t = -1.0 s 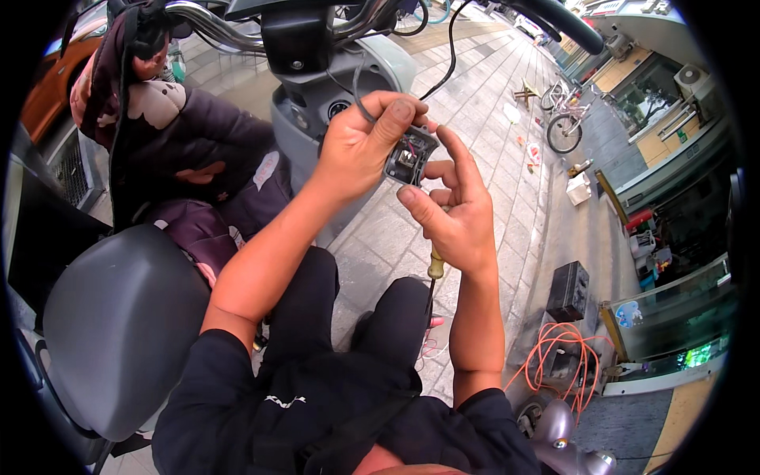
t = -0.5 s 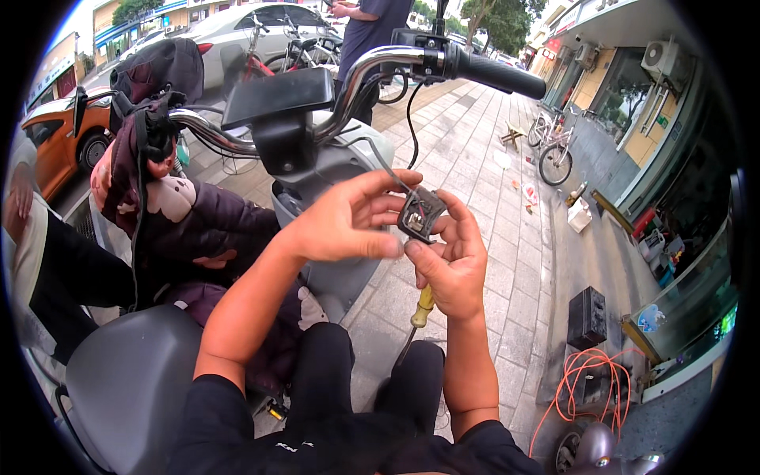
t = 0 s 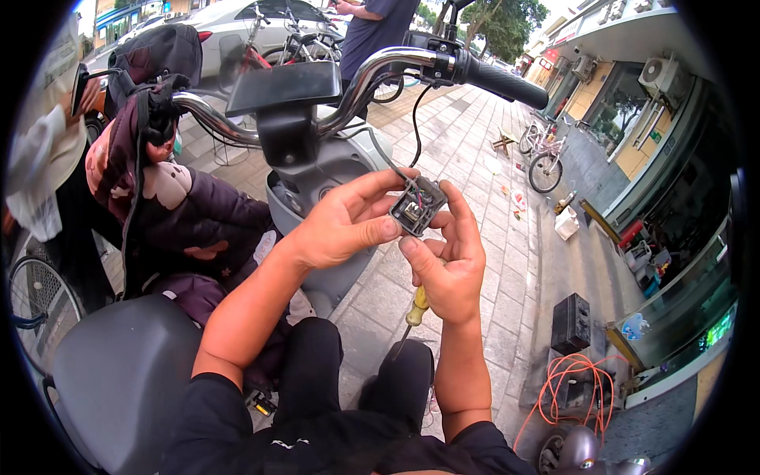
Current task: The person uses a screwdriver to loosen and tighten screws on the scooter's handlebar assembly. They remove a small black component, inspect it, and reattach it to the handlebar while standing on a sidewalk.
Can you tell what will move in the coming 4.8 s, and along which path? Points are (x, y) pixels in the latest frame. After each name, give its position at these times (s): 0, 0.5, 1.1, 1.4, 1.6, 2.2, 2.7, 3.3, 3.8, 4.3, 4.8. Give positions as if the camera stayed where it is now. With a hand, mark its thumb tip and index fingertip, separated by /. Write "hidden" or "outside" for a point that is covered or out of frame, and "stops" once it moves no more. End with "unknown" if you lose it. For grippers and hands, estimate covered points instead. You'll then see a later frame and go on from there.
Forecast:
small black switch housing with wire: (417, 207) (418, 201) (413, 195) (414, 195) (412, 196) (412, 196) (411, 196) (413, 196) (407, 203) (431, 201) (366, 259)
yellow-handled screwdriver: (414, 317) (416, 314) (414, 311) (415, 311) (415, 310) (415, 311) (418, 310) (420, 310) (426, 311) (443, 305) (420, 332)
left hand: (398, 228)/(415, 171) (399, 227)/(415, 167) (395, 222)/(408, 159) (394, 223)/(408, 159) (395, 223)/(408, 159) (396, 223)/(407, 160) (392, 223)/(407, 162) (393, 224)/(409, 162) (390, 230)/(403, 170) (405, 230)/(393, 230) (411, 113)/(402, 46)
right hand: (406, 244)/(442, 186) (409, 238)/(443, 183) (408, 232)/(443, 173) (408, 235)/(442, 175) (406, 236)/(440, 174) (406, 235)/(438, 175) (405, 235)/(435, 177) (408, 235)/(440, 176) (399, 242)/(426, 185) (422, 235)/(440, 190) (372, 293)/(379, 244)

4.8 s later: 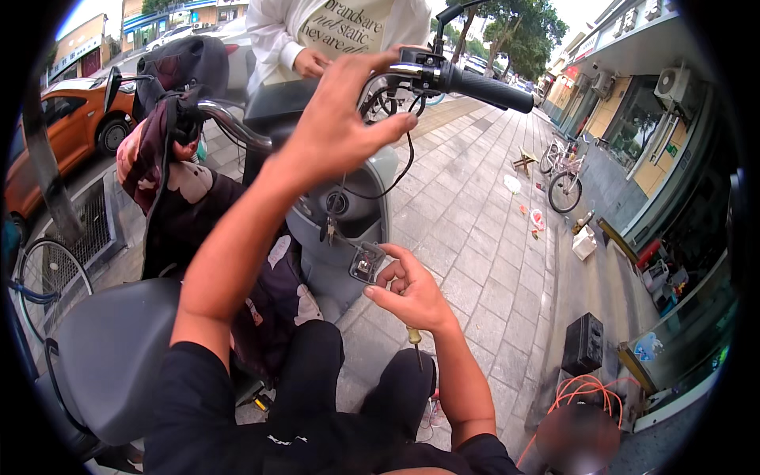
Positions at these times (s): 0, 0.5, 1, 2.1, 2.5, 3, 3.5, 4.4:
small black switch housing with wire: (367, 262) (321, 250) (321, 250) (321, 250) (321, 250) (321, 250) hidden hidden
yellow-handled screwdriver: (414, 336) (444, 330) (441, 365) (484, 113) (495, 112) (425, 99) (444, 95) (415, 84)
left hand: (403, 123)/(393, 63) (427, 105)/(427, 47) (439, 103)/(437, 51) (446, 112)/(444, 58) stops
right hand: (370, 294)/(381, 250) (462, 277)/(453, 278) (461, 333)/(453, 345) (522, 145)/(530, 111) (530, 143)/(541, 113) (464, 134)/(441, 96) (476, 110)/(455, 56) (438, 85)/(428, 46)

